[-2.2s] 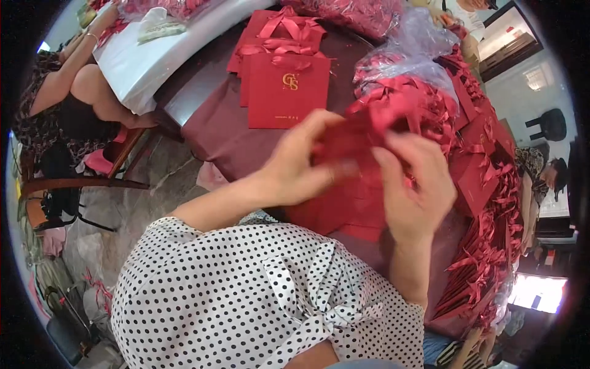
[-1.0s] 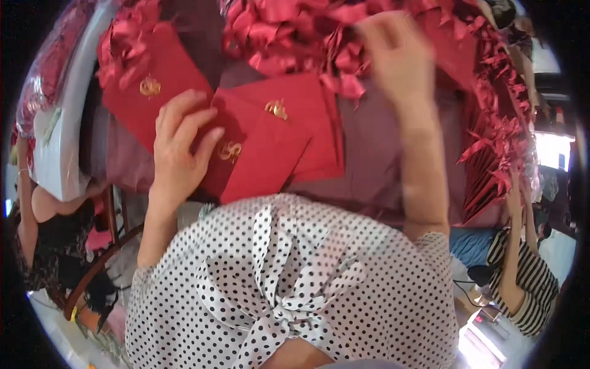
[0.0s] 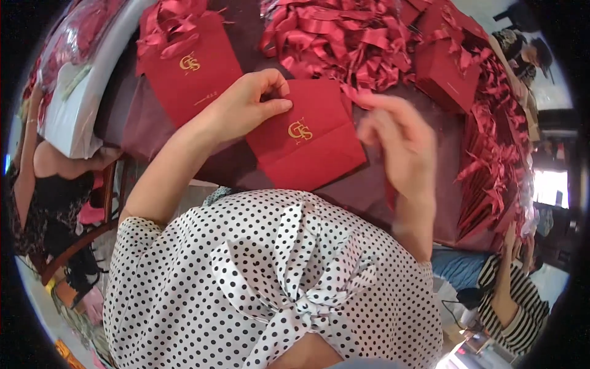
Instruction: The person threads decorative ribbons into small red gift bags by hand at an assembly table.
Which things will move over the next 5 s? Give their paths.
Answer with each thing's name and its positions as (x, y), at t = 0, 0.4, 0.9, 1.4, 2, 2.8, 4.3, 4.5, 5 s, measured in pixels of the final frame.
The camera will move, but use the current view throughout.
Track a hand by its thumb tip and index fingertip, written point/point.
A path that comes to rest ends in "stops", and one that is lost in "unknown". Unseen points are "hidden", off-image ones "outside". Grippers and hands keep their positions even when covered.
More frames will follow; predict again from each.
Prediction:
red gift bag with gold logo: (306, 137) (311, 144) (318, 153) (315, 154) (317, 150) (317, 150) (322, 152) stops
red satin ribbon: (367, 100) (347, 118) (356, 125) (344, 128) (343, 120) (337, 121) (336, 106) (329, 106) (391, 155)
left hand: (288, 107)/(288, 99) (321, 117)/(326, 109) (328, 133)/(335, 117) (322, 127)/(320, 123) (333, 118)/(325, 117) (324, 121)/(322, 115) (294, 84)/(313, 54) (316, 134)/(316, 110) (312, 128)/(290, 123)
right hand: (385, 117)/(373, 103) (350, 120)/(346, 114) (359, 128)/(357, 121) (344, 130)/(344, 127) (347, 126)/(352, 120) (340, 131)/(344, 126) (339, 125)/(349, 114) (341, 129)/(353, 117) (413, 208)/(424, 197)

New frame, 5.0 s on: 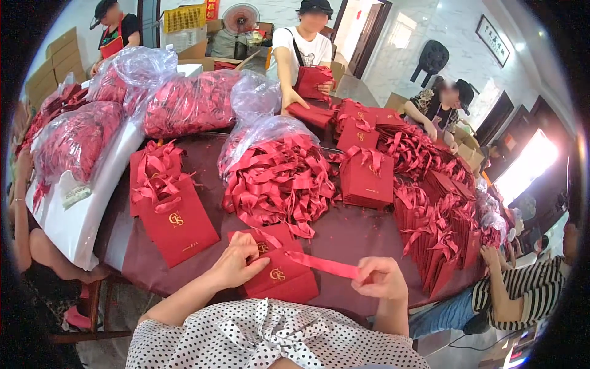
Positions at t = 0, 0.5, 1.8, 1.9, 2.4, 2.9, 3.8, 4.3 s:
red gift bag with gold logo: (281, 279) (286, 280) (288, 274) (285, 276) (282, 277) (284, 281) (292, 284) (315, 256)
red satin ribbon: (324, 266) (344, 261) (288, 245) (288, 254) (281, 255) (290, 237) (304, 253) (284, 229)
left hand: (267, 263)/(251, 262) (263, 274)/(256, 267) (272, 248)/(277, 251) (273, 249)/(276, 252) (275, 253)/(271, 252) (272, 265)/(271, 267) (295, 254)/(289, 253) (243, 210)/(256, 214)
right hand: (355, 293)/(358, 283) (410, 240)/(387, 234) (288, 250)/(289, 247) (285, 258)/(288, 255) (282, 260)/(288, 260) (276, 273)/(285, 263) (292, 298)/(300, 289) (319, 279)/(326, 269)

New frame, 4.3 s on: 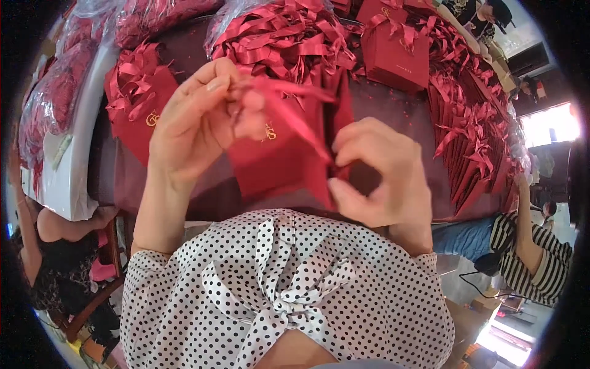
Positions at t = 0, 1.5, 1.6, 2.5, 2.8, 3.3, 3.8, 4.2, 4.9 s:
red gift bag with gold logo: (330, 143) (276, 159) (276, 156) (270, 163) (269, 162) (272, 162) (274, 159) (270, 170) (278, 167)
red satin ribbon: (277, 100) hidden hidden hidden hidden hidden hidden hidden (267, 116)
red satin ribbon: hidden (340, 56) (343, 55) (327, 105) (329, 103) (332, 102) (332, 96) (331, 101) (316, 135)
left hand: (206, 78)/(230, 81) (262, 134)/(261, 128) (262, 133)/(261, 128) (271, 136)/(268, 130) (272, 136)/(268, 130) (272, 135)/(265, 131) (269, 131)/(263, 129) (267, 135)/(269, 136) (240, 104)/(241, 92)
right hand: (336, 179)/(347, 164) (353, 57)/(343, 50) (354, 56)/(346, 49) (288, 135)/(287, 128) (293, 134)/(293, 129) (290, 133)/(293, 129) (287, 130)/(290, 124) (286, 137)/(284, 127) (304, 136)/(304, 120)

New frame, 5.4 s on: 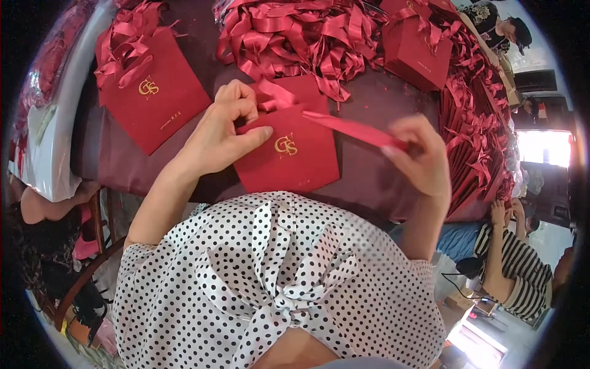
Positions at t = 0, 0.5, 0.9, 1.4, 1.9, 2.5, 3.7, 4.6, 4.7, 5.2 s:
red gift bag with gold logo: (286, 150) (299, 140) (293, 148) (285, 150) (279, 148) (281, 154) (305, 164) (322, 164) (321, 163) (318, 138)
red satin ribbon: (277, 95) (279, 86) (283, 87) (286, 87) (281, 84) (275, 86) hidden (288, 148) (282, 145) (273, 155)
red satin ribbon: (355, 130) (376, 119) (326, 100) (338, 101) (347, 113) (344, 121) hidden (318, 133) (313, 133) (259, 94)
left hand: (265, 133)/(245, 124) (277, 120)/(252, 121) (274, 102)/(273, 118) (276, 115)/(266, 117) (265, 110)/(252, 108) (254, 125)/(250, 118) (275, 164)/(278, 154) (250, 141)/(257, 133) (254, 132)/(252, 125) (237, 85)/(236, 83)
right hand: (379, 153)/(392, 128) (390, 177)/(399, 166) (295, 135)/(299, 123) (283, 131)/(291, 127) (274, 124)/(280, 125) (271, 132)/(279, 132) (290, 175)/(299, 165) (301, 191)/(313, 175) (300, 198)/(312, 182) (297, 188)/(310, 176)

